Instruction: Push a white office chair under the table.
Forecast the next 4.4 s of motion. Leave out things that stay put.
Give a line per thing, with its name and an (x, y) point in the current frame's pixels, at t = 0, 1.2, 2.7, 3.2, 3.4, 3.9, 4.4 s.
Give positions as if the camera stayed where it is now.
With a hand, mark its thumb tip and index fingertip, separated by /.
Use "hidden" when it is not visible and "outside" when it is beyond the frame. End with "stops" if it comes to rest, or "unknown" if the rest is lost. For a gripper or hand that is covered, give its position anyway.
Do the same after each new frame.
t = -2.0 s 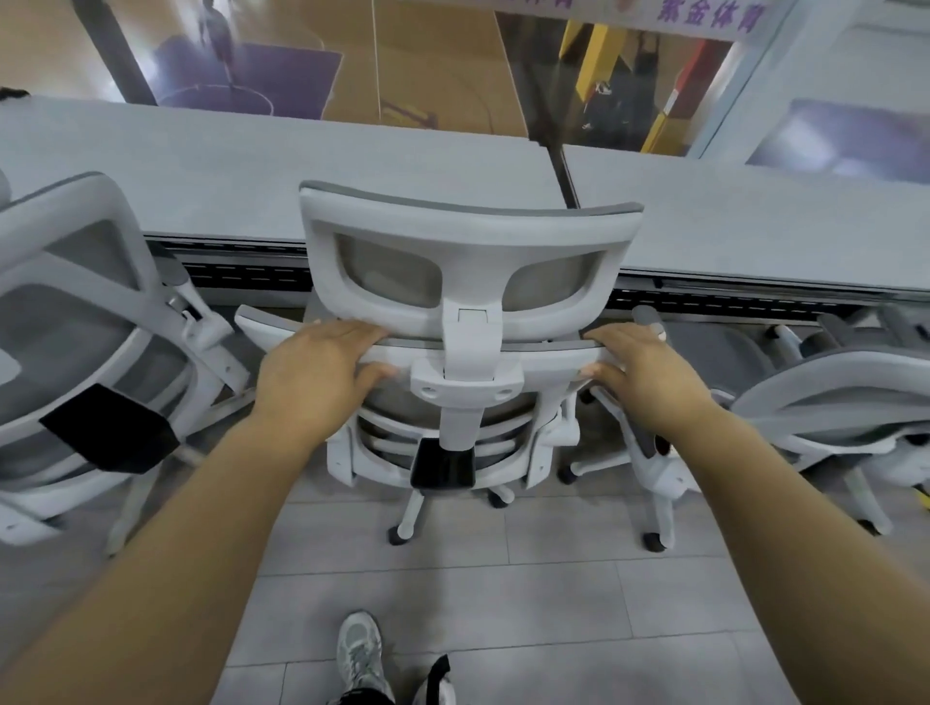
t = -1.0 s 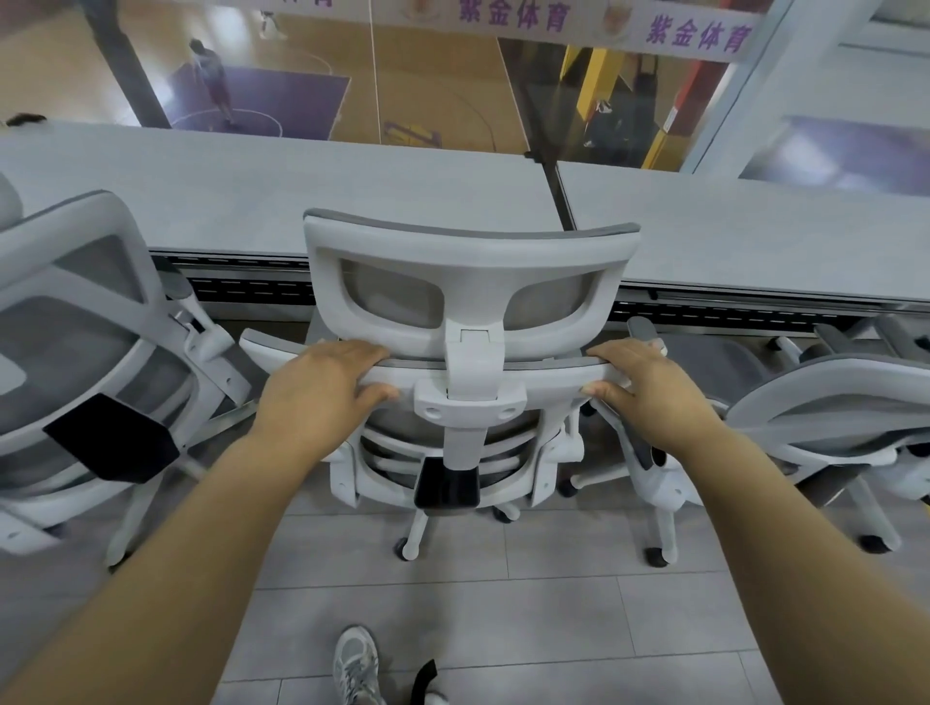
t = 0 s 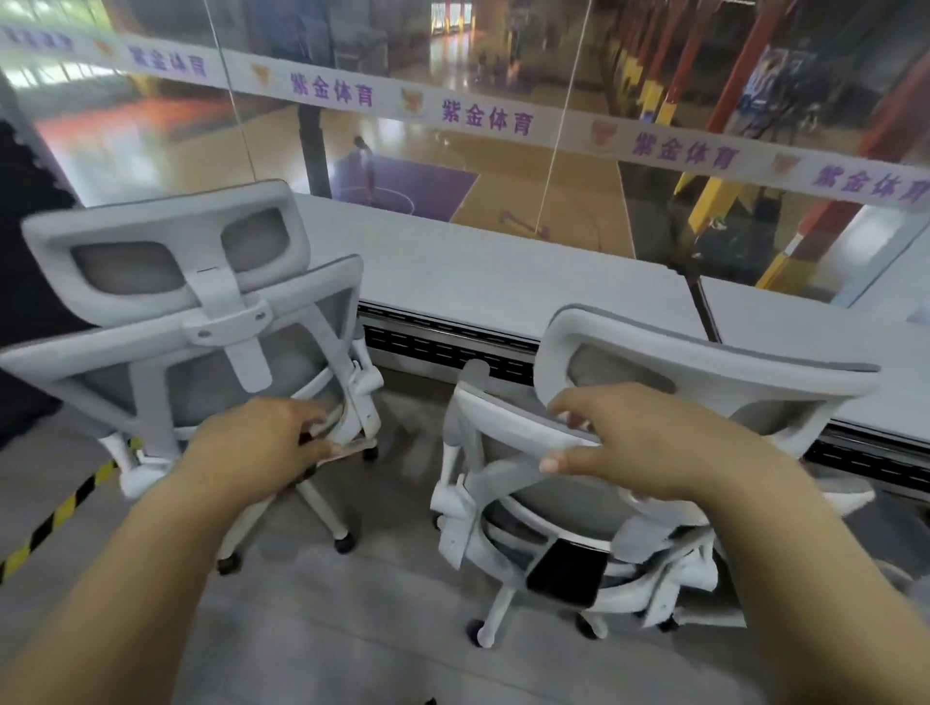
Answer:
white mesh office chair: (232, 371) (272, 389) (259, 423) (265, 441) (278, 450) (280, 443) (250, 409)
left hand: (347, 445)/(334, 431) (144, 324)/(145, 326) outside/(5, 316) outside/(3, 330) outside/(8, 341) outside/(6, 346) outside
right hand: (540, 464)/(542, 412) (284, 285)/(289, 270) (146, 349)/(178, 338) (129, 374)/(172, 361) (138, 384)/(178, 370) (135, 384)/(179, 370) (34, 353)/(92, 328)

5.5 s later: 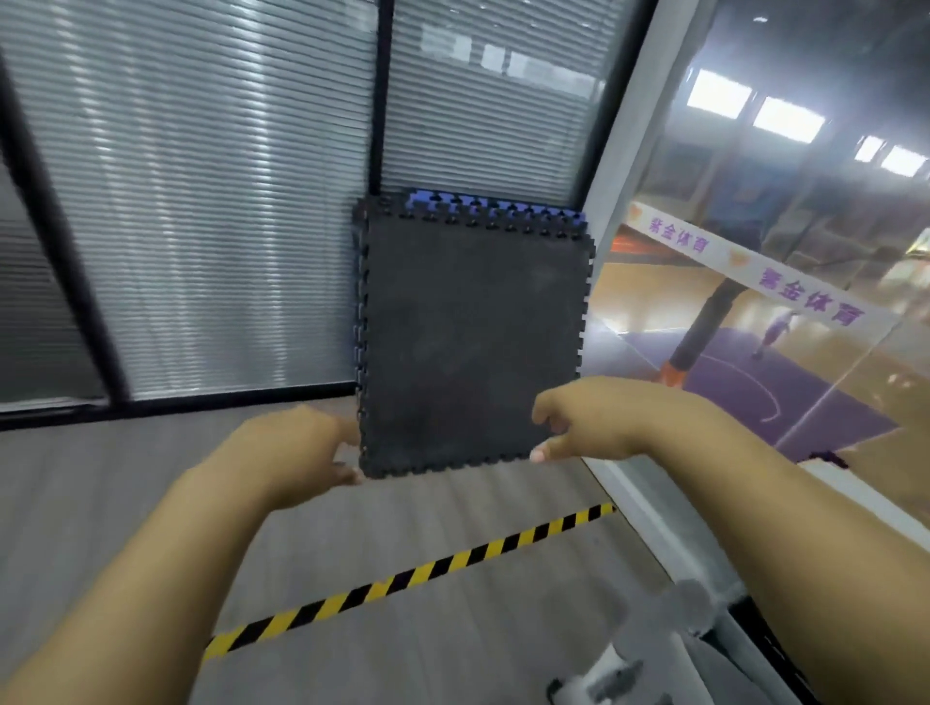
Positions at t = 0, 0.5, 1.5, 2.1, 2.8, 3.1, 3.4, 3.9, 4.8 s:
left hand: (372, 474)/(370, 440) (182, 413)/(162, 398) outside outside unknown
right hand: (527, 455)/(533, 419) (327, 358)/(324, 342) outside outside unknown

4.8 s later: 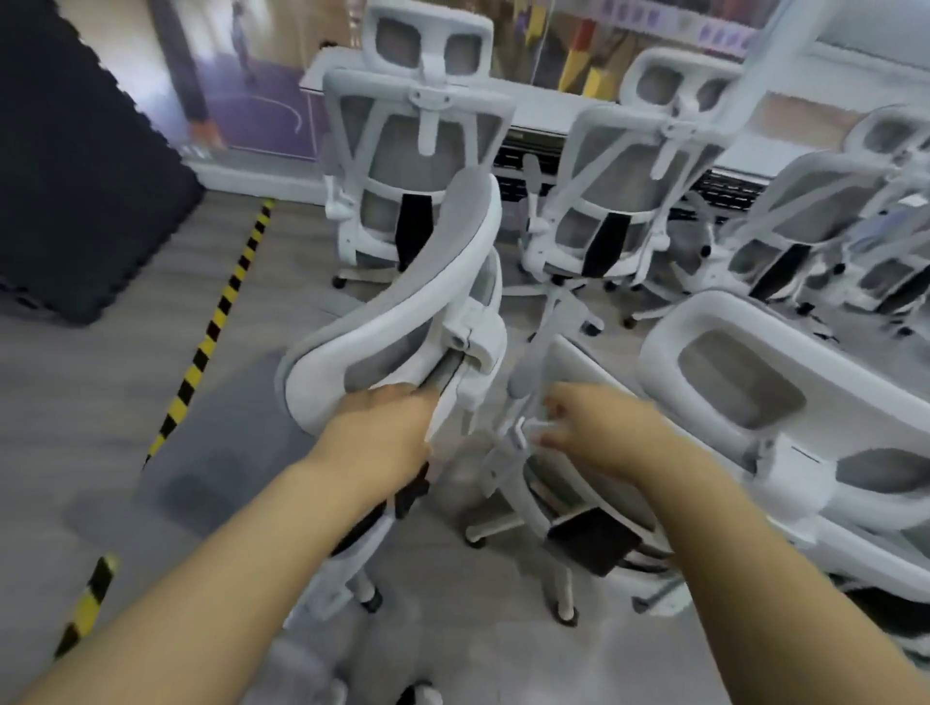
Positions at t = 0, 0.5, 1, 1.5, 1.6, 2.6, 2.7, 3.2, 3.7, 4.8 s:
white mesh office chair: (371, 422) (356, 466) (322, 494) (367, 460) (371, 452) (403, 418) stops
white mesh office chair: (683, 487) (683, 487) (683, 487) (683, 487) (683, 487) (683, 487) (683, 487) (683, 487) (683, 487) (736, 481)
left hand: (430, 432)/(443, 380) (266, 522)/(316, 455) (132, 561)/(141, 503) (217, 479)/(230, 432) (233, 457)/(248, 414) (315, 397)/(329, 362) (315, 393)/(329, 359) (339, 417)/(323, 387) (472, 544)/(446, 537) (718, 413)/(730, 380)
right hand: (529, 429)/(542, 409) (454, 387)/(446, 356) (370, 482)/(396, 454) (442, 456)/(452, 436) (458, 443)/(462, 426) (502, 395)/(509, 381) (500, 394)/(507, 380) (541, 434)/(551, 400) (711, 636)/(730, 606) outside

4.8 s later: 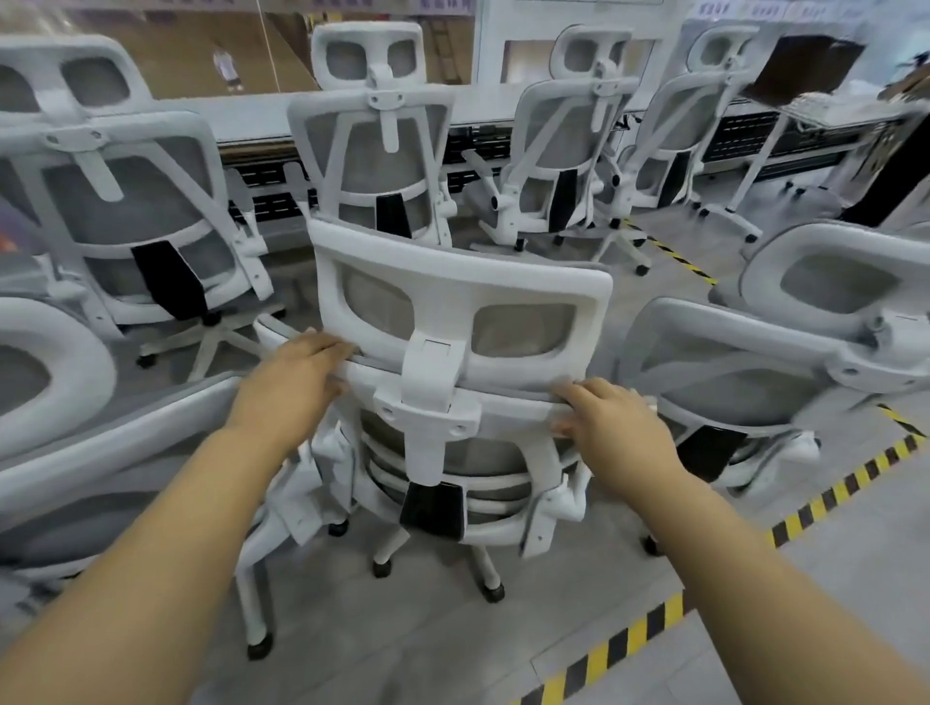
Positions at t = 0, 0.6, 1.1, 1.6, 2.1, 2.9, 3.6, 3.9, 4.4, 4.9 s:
white mesh office chair: (443, 429) (484, 390) (501, 366) (517, 364) (495, 378) (490, 377) (480, 381) stops
white mesh office chair: (756, 378) (756, 378) (756, 378) (756, 378) (756, 378) (756, 378) (756, 378) (756, 378) (744, 352) (757, 336)
left hand: (339, 382)/(349, 342) (432, 342)/(424, 312) (473, 315)/(462, 289) (516, 319)/(506, 295) (490, 333)/(475, 310) (491, 330)/(472, 311) (582, 376)/(562, 376) (678, 370)/(658, 377) (751, 296)/(744, 268) (758, 267)/(759, 245)
right hand: (563, 415)/(555, 389) (577, 339)/(600, 320) (605, 308)/(622, 292) (639, 295)/(637, 274) (621, 299)/(613, 275) (618, 297)/(610, 273) (732, 347)/(727, 334) (817, 356)/(805, 344) (887, 333)/(871, 305) (907, 305)/(893, 288)

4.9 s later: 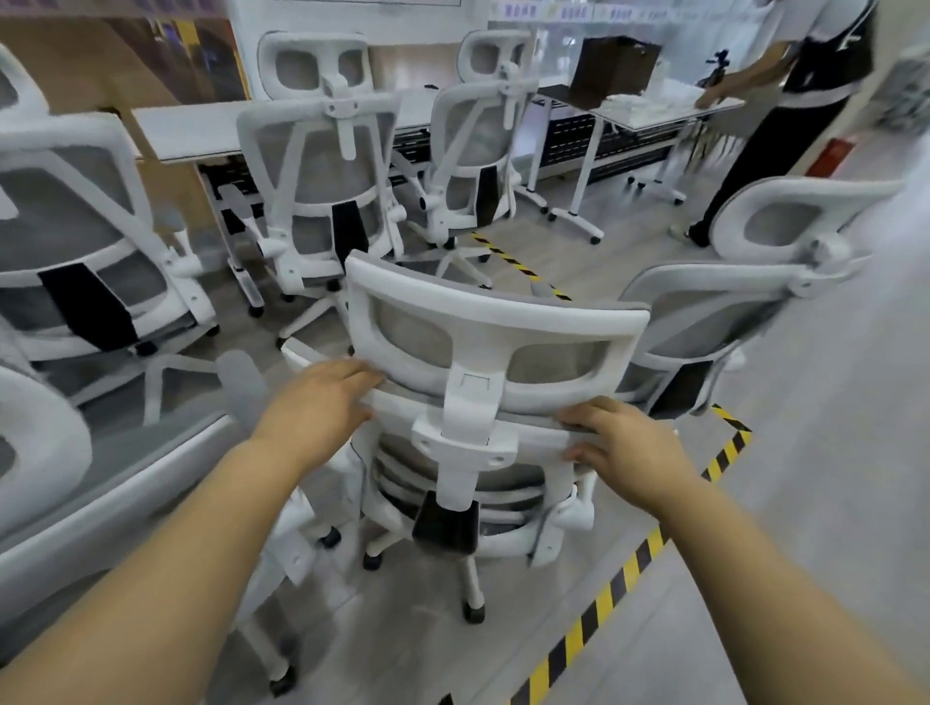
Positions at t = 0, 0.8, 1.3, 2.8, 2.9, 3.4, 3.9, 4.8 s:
white mesh office chair: (462, 454) (521, 408) (505, 392) (497, 375) (494, 376) (490, 375) (480, 371) (480, 371)
white mesh office chair: (705, 327) (705, 327) (705, 327) (705, 327) (705, 327) (705, 327) (705, 327) (644, 316)
left hand: (370, 409)/(380, 368) (498, 381)/(483, 354) (491, 357)/(476, 334) (526, 322)/(512, 307) (524, 324)/(513, 309) (533, 325)/(515, 305) (610, 352)/(589, 352) (707, 241)/(696, 215)
right hand: (565, 445)/(556, 412) (642, 353)/(617, 333) (623, 320)/(603, 307) (624, 278)/(603, 266) (620, 279)/(600, 268) (625, 276)/(604, 262) (710, 297)/(695, 290) (801, 259)/(782, 242)

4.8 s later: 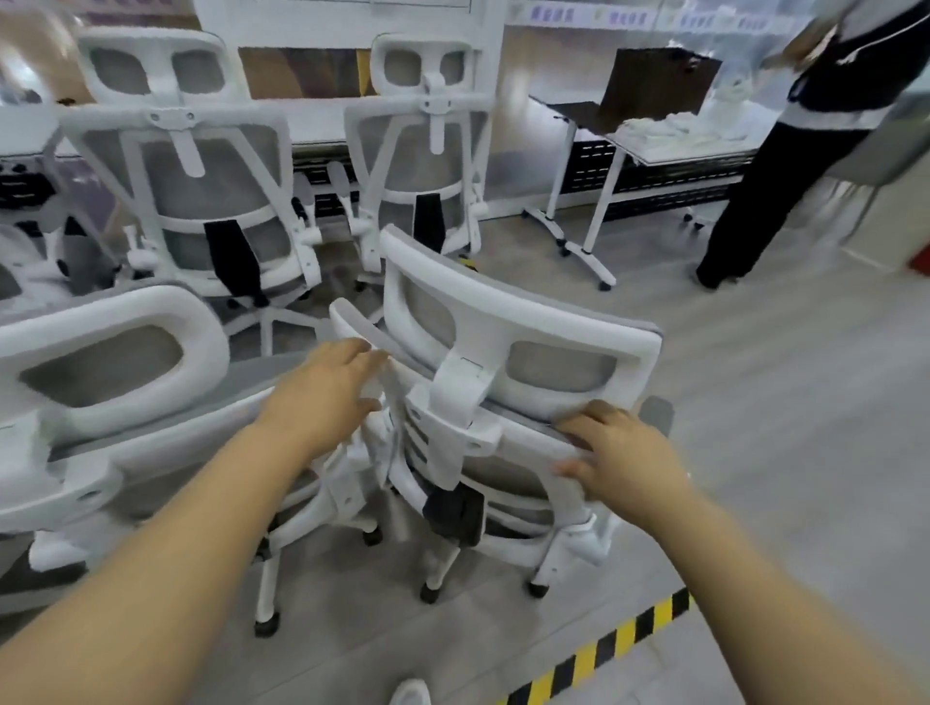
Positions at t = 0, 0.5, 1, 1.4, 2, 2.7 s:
white mesh office chair: (472, 436) (510, 420) (553, 391) (550, 384) (531, 376) (532, 373)
left hand: (379, 395)/(386, 344) (471, 351)/(471, 322) (554, 329)/(549, 310) (555, 329)/(559, 305) (541, 321)/(535, 302) (563, 318)/(554, 300)
right hand: (551, 458)/(548, 413) (616, 404)/(615, 376) (698, 343)/(681, 317) (699, 317)/(680, 295) (684, 298)/(666, 282) (685, 289)/(669, 273)

